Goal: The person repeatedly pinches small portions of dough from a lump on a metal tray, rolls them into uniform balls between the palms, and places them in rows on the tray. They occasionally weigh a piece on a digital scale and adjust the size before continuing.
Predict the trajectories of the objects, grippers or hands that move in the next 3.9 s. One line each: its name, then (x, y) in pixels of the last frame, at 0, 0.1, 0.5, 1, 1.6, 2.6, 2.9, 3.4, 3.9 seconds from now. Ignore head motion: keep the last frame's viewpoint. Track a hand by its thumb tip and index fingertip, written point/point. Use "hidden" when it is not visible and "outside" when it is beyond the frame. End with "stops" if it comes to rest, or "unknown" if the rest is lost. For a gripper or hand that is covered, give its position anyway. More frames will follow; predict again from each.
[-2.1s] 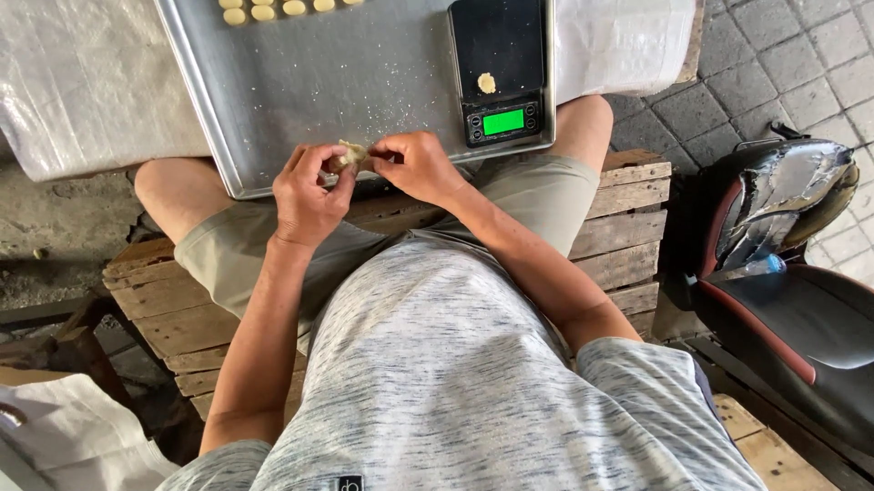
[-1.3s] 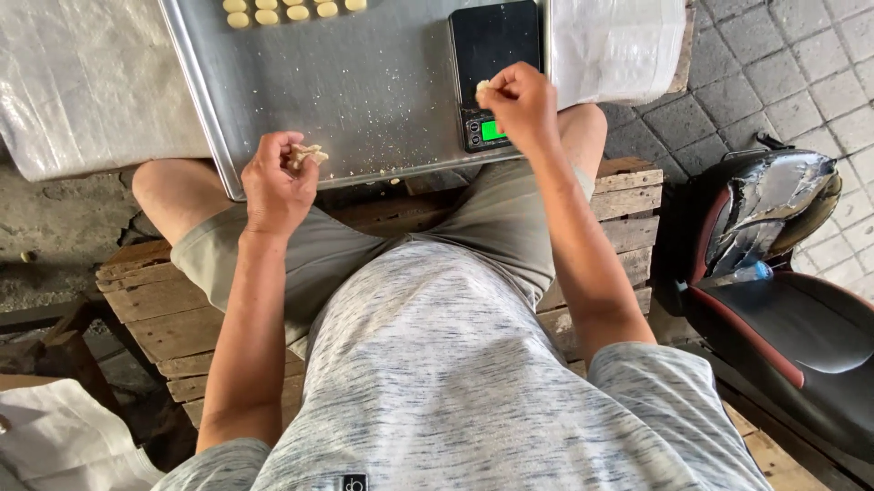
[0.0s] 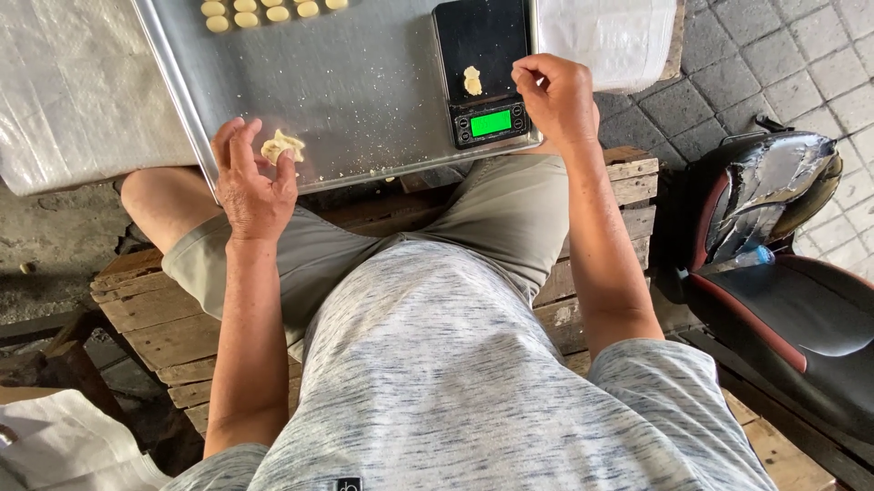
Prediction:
small pale dough piece: (472, 82) (472, 82) (474, 83) (429, 110) (392, 170) (390, 187) (382, 182) (388, 169) (388, 188)
left hand: (285, 154)/(259, 126) (284, 153)/(259, 125) (287, 152)/(263, 124) (345, 161)/(339, 138) (386, 169)/(385, 165) (384, 189)/(378, 188) (390, 192)/(382, 171) (394, 177)/(383, 158) (393, 192)/(389, 166)
right hand: (517, 72)/(511, 70) (509, 72)/(506, 66) (466, 95)/(465, 67) (429, 104)/(425, 103) (398, 172)/(398, 162) (402, 184)/(404, 196) (394, 174)/(393, 189) (398, 165)/(395, 183) (391, 165)/(405, 196)

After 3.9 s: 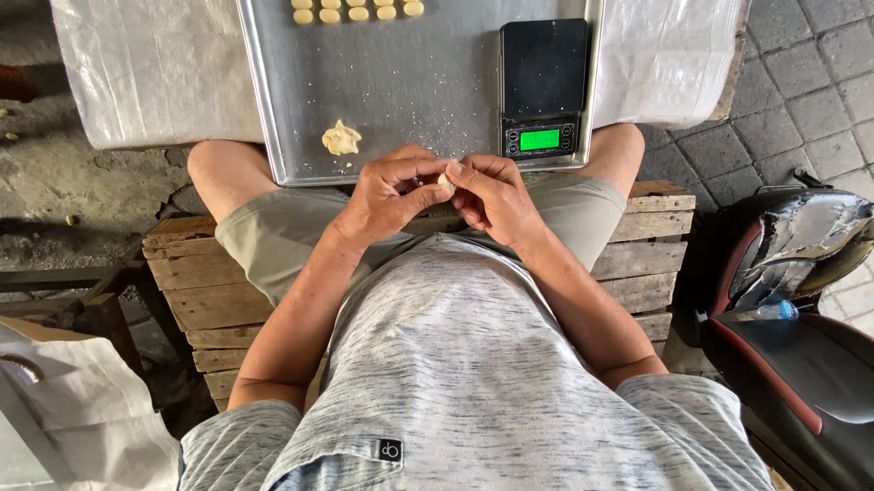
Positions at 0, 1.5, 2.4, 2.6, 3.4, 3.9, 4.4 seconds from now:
left hand: (449, 186)/(449, 162) (445, 178)/(446, 162) (448, 175)/(450, 164) (450, 172)/(452, 166) (449, 175)/(455, 162) (438, 165)/(438, 165) (443, 170)/(454, 156)
right hand: (451, 161)/(459, 192) (454, 175)/(456, 168) (458, 166)/(449, 192) (451, 171)/(448, 190) (450, 172)/(449, 147) (450, 178)/(450, 165) (452, 176)/(457, 170)

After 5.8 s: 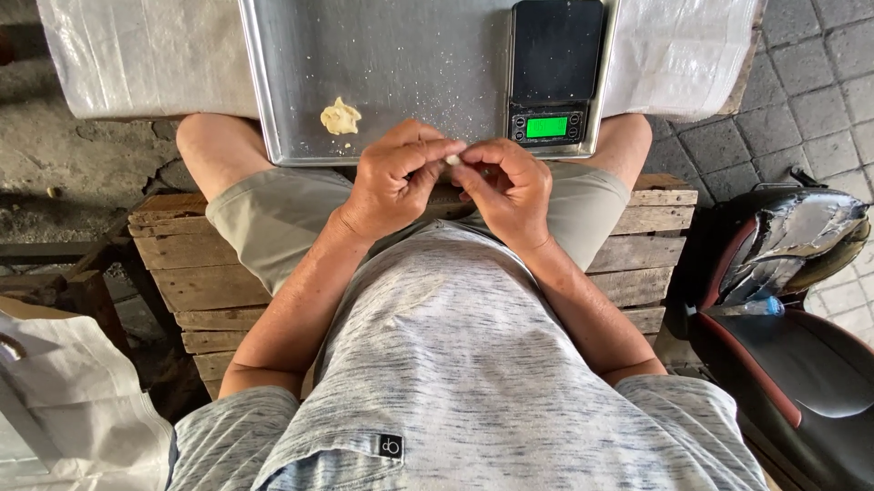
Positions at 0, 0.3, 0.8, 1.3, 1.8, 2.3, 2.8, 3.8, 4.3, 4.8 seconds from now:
small pale dough piece: (452, 160) (455, 158) (451, 149) (450, 156) (452, 161) (460, 151) (465, 147) (466, 147) (464, 150) (461, 154)
left hand: (447, 152)/(461, 144) (447, 153)/(457, 144) (448, 153)/(454, 125) (444, 151)/(456, 142) (442, 153)/(452, 142) (452, 153)/(457, 126) (454, 148)/(461, 138) (457, 148)/(458, 135) stops
right hand: (457, 166)/(469, 155) (457, 165)/(466, 153) (461, 155)/(466, 152) (457, 159)/(467, 151) (456, 162)/(459, 157) (464, 159)/(470, 146) (470, 155)/(475, 141) (471, 154)/(474, 142) (472, 153)/(473, 147) (465, 157)/(468, 150)

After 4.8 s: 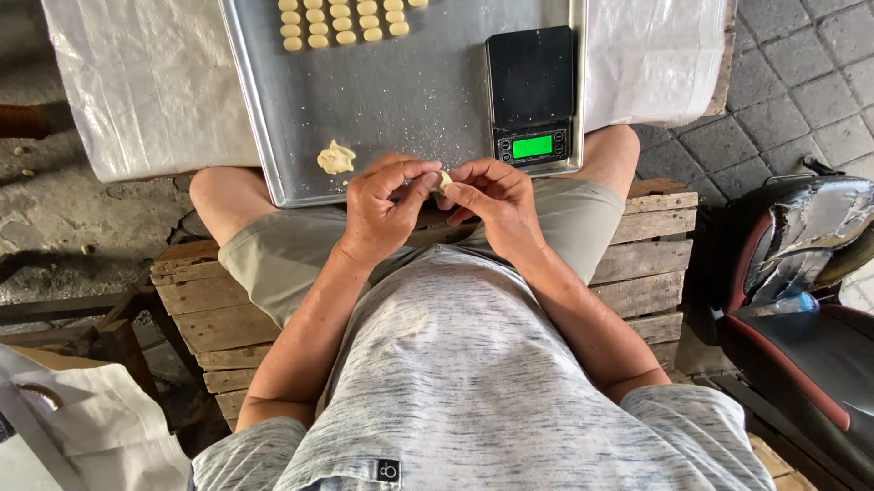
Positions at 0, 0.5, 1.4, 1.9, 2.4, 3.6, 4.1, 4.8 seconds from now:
small pale dough piece: (444, 181) (448, 177) (455, 184) (467, 197) (460, 191) (464, 220) hidden hidden
left hand: (434, 174)/(435, 164) (441, 184)/(446, 160) (453, 189)/(456, 182) (466, 195)/(466, 193) (456, 196)/(453, 188) (463, 216)/(465, 207) (460, 219)/(462, 210) (462, 234)/(463, 221)
right hand: (447, 184)/(451, 177) (457, 181)/(457, 181) (461, 186)/(459, 175) (475, 199)/(469, 191) (462, 203)/(472, 186) (449, 214)/(449, 203) (446, 210)/(437, 201) (439, 225)/(435, 214)

